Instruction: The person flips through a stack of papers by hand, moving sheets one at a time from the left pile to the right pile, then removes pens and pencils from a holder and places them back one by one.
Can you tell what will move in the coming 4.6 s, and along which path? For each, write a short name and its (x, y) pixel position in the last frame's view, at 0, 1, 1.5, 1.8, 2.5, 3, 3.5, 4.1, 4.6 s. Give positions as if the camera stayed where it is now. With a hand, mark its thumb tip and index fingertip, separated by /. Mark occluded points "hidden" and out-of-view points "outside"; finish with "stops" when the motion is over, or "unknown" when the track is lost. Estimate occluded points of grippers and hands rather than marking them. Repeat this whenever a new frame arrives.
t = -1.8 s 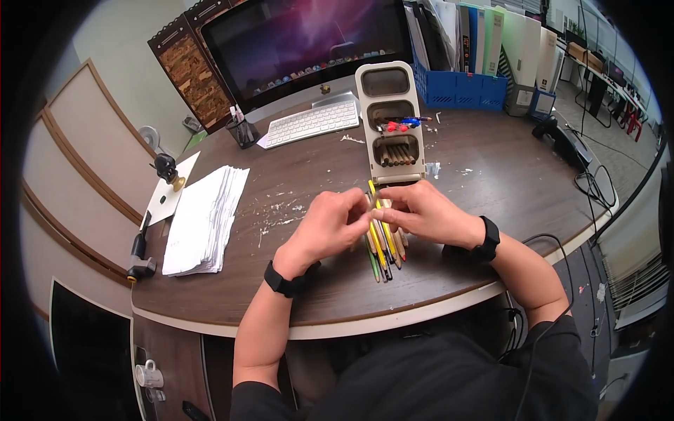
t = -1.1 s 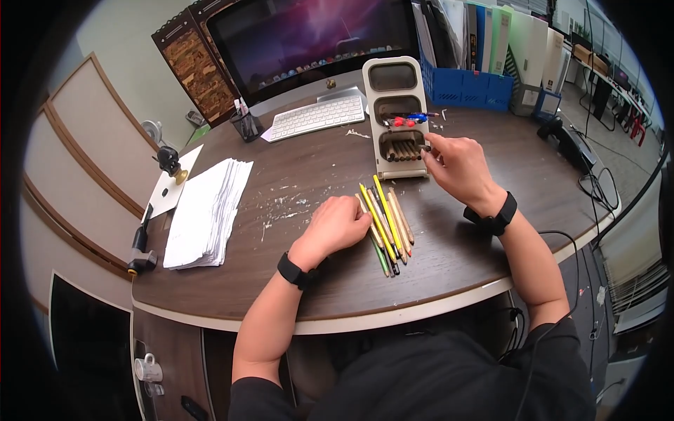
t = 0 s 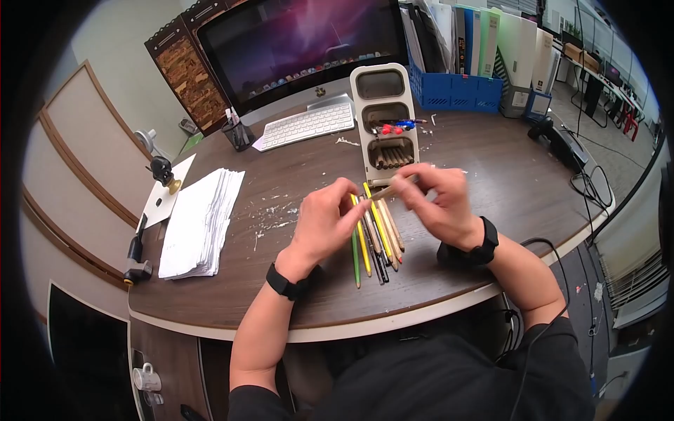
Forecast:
green pencil: (356, 248) (347, 227) (426, 151) (405, 126) (397, 125) stops
yellow pencil: (362, 240) (362, 240) (358, 247) (345, 236) (400, 187) (431, 121) (387, 127) stops
yellow pencil with black band: (379, 226) (379, 226) (379, 226) (379, 226) (379, 226) (370, 226) (339, 231) (342, 241) (342, 241)
wooden pencil: (388, 191) (396, 157) hidden hidden hidden hidden hidden hidden hidden
wooden pencil: hidden hidden hidden hidden hidden hidden hidden (325, 237) (374, 197)
gray pencil: (373, 242) (373, 242) (373, 242) (373, 242) (373, 242) (366, 260) (336, 263) stops
wooden pencil with red tip: (391, 232) (391, 232) (391, 232) (391, 232) (391, 232) (381, 234) (354, 245) (357, 250) (357, 250)
black pencil: (380, 253) (380, 253) (380, 253) (380, 253) (380, 253) (373, 266) (345, 267) stops
left hand: (362, 202)/(354, 198) (347, 223)/(336, 223) (357, 212)/(342, 217) (348, 230)/(333, 235) (369, 211)/(362, 205) (378, 259)/(389, 232) (359, 258)/(363, 236) (322, 225)/(314, 218) (363, 212)/(360, 201)
right hand: (395, 185)/(398, 183) (399, 180)/(400, 181) (447, 147)/(443, 146) (424, 134)/(425, 115) (403, 179)/(398, 181) (437, 133)/(438, 116) (419, 143)/(420, 126) (394, 183)/(394, 179) (374, 207)/(379, 212)

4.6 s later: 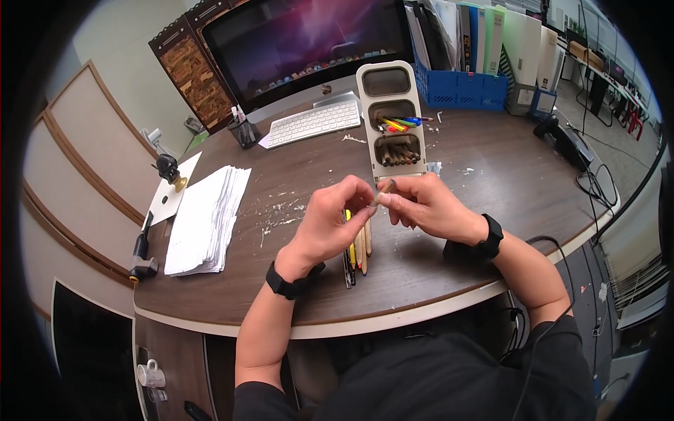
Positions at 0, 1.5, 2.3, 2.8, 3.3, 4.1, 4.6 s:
yellow pencil with black band: (352, 244) (352, 244) (334, 232) (340, 232) (340, 232) (341, 235) (363, 254)
wooden pencil: (380, 194) (404, 153) hidden hidden hidden hidden hidden
gray pencil: (345, 263) (395, 204) (415, 120) (415, 120) (415, 120) hidden hidden
wooden pencil with red tip: (363, 247) (363, 247) (339, 240) (339, 234) (357, 213) (410, 154) (408, 157)
wooden pencil: hidden hidden (356, 242) (356, 242) (356, 242) (351, 245) (375, 197)
black pencil: (353, 268) (353, 268) (339, 266) (356, 263) (356, 263) (337, 264) (363, 265)
left hand: (370, 208)/(366, 198) (372, 206)/(367, 206) (342, 225)/(330, 221) (340, 222)/(333, 216) (358, 203)/(347, 199) (360, 226)/(342, 225) (366, 215)/(357, 216)
right hand: (381, 204)/(386, 209) (403, 171)/(408, 192) (426, 142)/(427, 129) (400, 178)/(402, 175) (382, 202)/(388, 208) (413, 157)/(416, 148) (390, 191)/(396, 193)

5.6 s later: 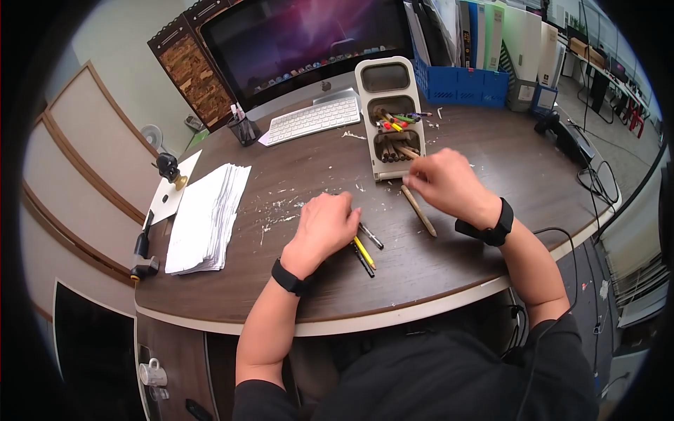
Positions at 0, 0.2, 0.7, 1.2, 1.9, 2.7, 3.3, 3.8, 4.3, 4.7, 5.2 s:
yellow pencil with black band: (362, 249) (359, 231) (360, 224) (356, 231) (356, 231) (356, 231) (356, 231) (351, 228) (352, 228) (354, 186) (413, 176)
wooden pencil: (389, 118) (389, 118) (389, 118) (389, 118) (389, 118) (389, 118) (382, 110) (402, 155) (387, 152) hidden hidden
wooden pencil with blue tip: (418, 210) (421, 209) (369, 231) stops
black pencil: (363, 262) (363, 249) (352, 229) (356, 234) (396, 181) (410, 151) stops
black and clear pen: (371, 236) (367, 233) (367, 218) (360, 225) stops
left hand: (360, 213)/(346, 212) (357, 216)/(344, 216) (350, 222)/(344, 214) (357, 232)/(352, 226) (364, 201)/(361, 190) (364, 216)/(346, 219) (364, 216)/(346, 219) (355, 216)/(342, 219) (350, 220)/(342, 219) (347, 202)/(339, 202) (378, 195)/(367, 187)
right hand: (410, 180)/(418, 178) (415, 207)/(425, 203) (388, 254)/(370, 234) (384, 250)/(379, 226) (415, 163)/(414, 170) (395, 104)/(393, 96) (392, 107)/(388, 103) (412, 148)/(405, 136) (399, 161)/(390, 155) (385, 224)/(393, 223) (421, 172)/(420, 169)

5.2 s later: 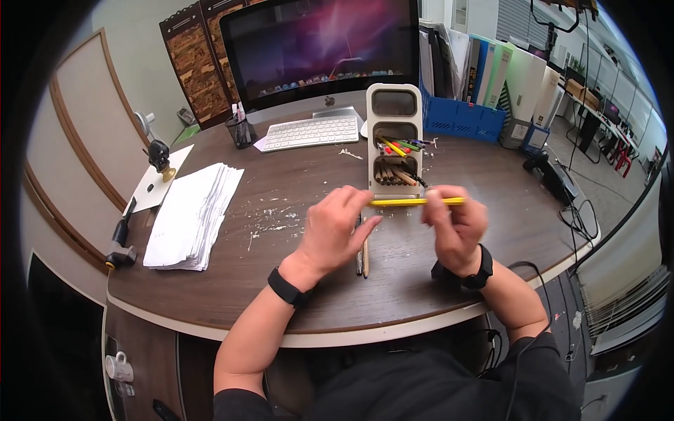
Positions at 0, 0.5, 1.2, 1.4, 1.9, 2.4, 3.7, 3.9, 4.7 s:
yellow pencil with black band: (417, 201) (393, 150) stops
wooden pencil with blue tip: (365, 255) (365, 255) (365, 255) (365, 255) (365, 255) (365, 255) (362, 232) (362, 231) (399, 212)
black pencil: (416, 177) (416, 177) (460, 171) (441, 147) (396, 200) (396, 200) (395, 196) (442, 193) hidden
black and clear pen: (359, 247) (359, 247) (361, 222) (362, 222) (365, 199) (398, 197) (405, 142) hidden hidden
left hand: (379, 216)/(370, 206) (360, 237)/(347, 237) (349, 239)/(339, 239) (349, 239)/(340, 239) (354, 221)/(344, 220) (374, 221)/(369, 213) (358, 243)/(347, 245) (357, 243)/(347, 245) (384, 231)/(377, 222)
right hand: (426, 199)/(425, 196) (437, 155)/(440, 142) (481, 173)/(488, 171) (439, 153)/(453, 140) (421, 176)/(427, 183) (393, 201)/(393, 204) (400, 212)/(390, 202) (423, 179)/(429, 166) (387, 213)/(388, 223)

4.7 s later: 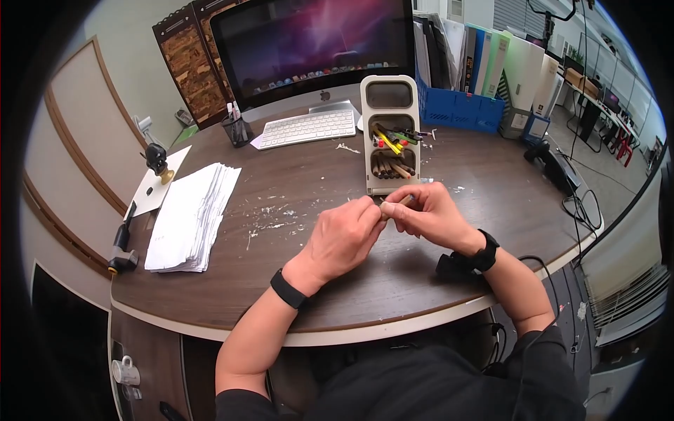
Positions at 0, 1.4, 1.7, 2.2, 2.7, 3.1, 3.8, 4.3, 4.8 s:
wooden pencil with blue tip: (396, 206) (404, 172) (399, 170) hidden hidden hidden hidden hidden hidden
left hand: (382, 227)/(374, 218) (367, 230)/(353, 229) (367, 233)/(353, 232) stops
right hand: (384, 208)/(385, 218) (406, 183)/(415, 168) (403, 184)/(409, 169) (384, 182)/(381, 166) (379, 187)/(389, 169) (371, 190)/(388, 168) (445, 150)/(461, 150) (395, 149)/(390, 121) (380, 142)/(380, 127)

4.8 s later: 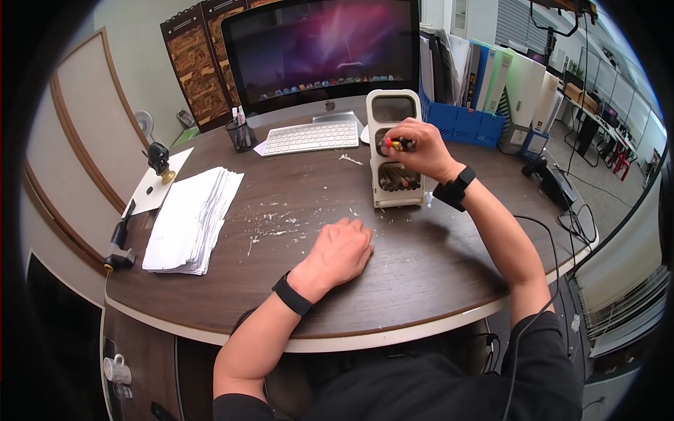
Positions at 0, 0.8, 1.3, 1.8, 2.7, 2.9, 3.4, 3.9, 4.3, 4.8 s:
right hand: (385, 155)/(386, 141) (406, 164)/(395, 134) (396, 164)/(394, 138) (407, 164)/(400, 137) (401, 123)/(403, 126) (419, 125)/(417, 124) (425, 157)/(414, 144) (425, 153)/(421, 146) (418, 158)/(412, 144) (424, 158)/(416, 143)

